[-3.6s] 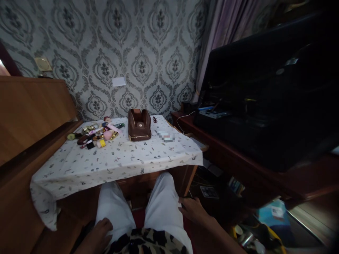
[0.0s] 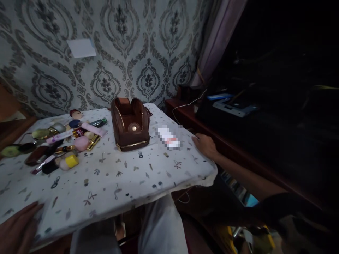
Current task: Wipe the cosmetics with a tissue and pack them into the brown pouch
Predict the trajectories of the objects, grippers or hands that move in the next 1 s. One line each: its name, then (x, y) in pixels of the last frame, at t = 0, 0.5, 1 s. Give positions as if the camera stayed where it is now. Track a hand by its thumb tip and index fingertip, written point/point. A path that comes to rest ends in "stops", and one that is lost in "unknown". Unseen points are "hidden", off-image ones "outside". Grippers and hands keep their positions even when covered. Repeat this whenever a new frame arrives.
right hand: (193, 138)/(193, 141) (172, 144)/(177, 133) (168, 147)/(171, 132)

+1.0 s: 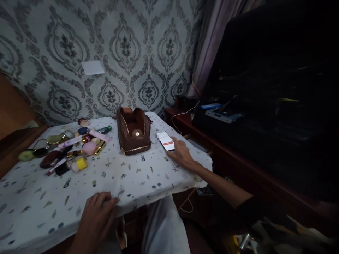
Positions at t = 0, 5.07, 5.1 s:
left hand: (109, 207)/(118, 200) (103, 130)/(103, 127) (105, 132)/(104, 128)
right hand: (168, 151)/(171, 138) (87, 156)/(81, 158) (87, 156)/(81, 158)

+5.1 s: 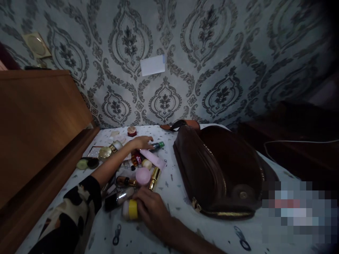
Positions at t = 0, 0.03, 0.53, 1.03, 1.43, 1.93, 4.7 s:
slim green bottle: (156, 147) (156, 146) (142, 138) (152, 145) (148, 149) stops
left hand: (152, 147)/(151, 142) (153, 150)/(152, 144) (142, 143)/(139, 138) (148, 145)/(148, 139) (130, 145)/(129, 137) (114, 136)/(112, 133) (92, 146)/(93, 148)

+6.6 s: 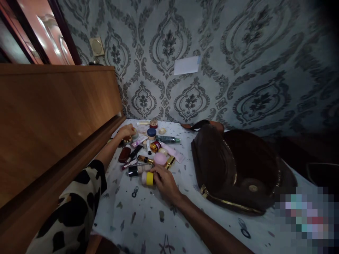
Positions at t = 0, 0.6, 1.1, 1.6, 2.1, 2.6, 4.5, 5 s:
white tissue: hidden hidden hidden hidden hidden (116, 144) hidden (147, 123)
small jar with yellow lid: (148, 179) (148, 179) (148, 179) (148, 179) (148, 179) (147, 189) hidden hidden
left hand: (136, 133)/(133, 129) (139, 144)/(140, 140) (140, 143)/(142, 140) (139, 163)/(140, 164) (142, 158)/(141, 159) (109, 136)/(108, 142) unknown
right hand: (154, 173)/(148, 175) (154, 173)/(148, 175) (154, 174)/(148, 174) (155, 172)/(149, 174) (149, 176)/(146, 176) (139, 193)/(138, 181) (140, 190)/(142, 174) (141, 176)/(142, 165)

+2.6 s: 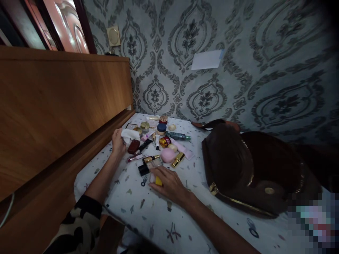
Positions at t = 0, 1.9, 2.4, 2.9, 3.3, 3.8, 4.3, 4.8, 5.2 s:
red cosmetic jar with gold lid: (164, 120) hidden (161, 117) (160, 127) (169, 142) (182, 160) (190, 181) (184, 185) (178, 189)
white tissue: (129, 135) hidden (159, 118) (154, 125) (160, 139) (171, 154) (183, 176) (184, 169) (182, 171)
small jar with yellow lid: (156, 181) hidden hidden (150, 143) stops
right hand: (150, 183)/(149, 172) (150, 180)/(152, 166) (152, 168)/(153, 158) (157, 143)/(162, 133) (169, 144)/(173, 137) (184, 164)/(188, 155) (183, 189)/(192, 171) (182, 197)/(190, 175) (181, 201)/(184, 179)

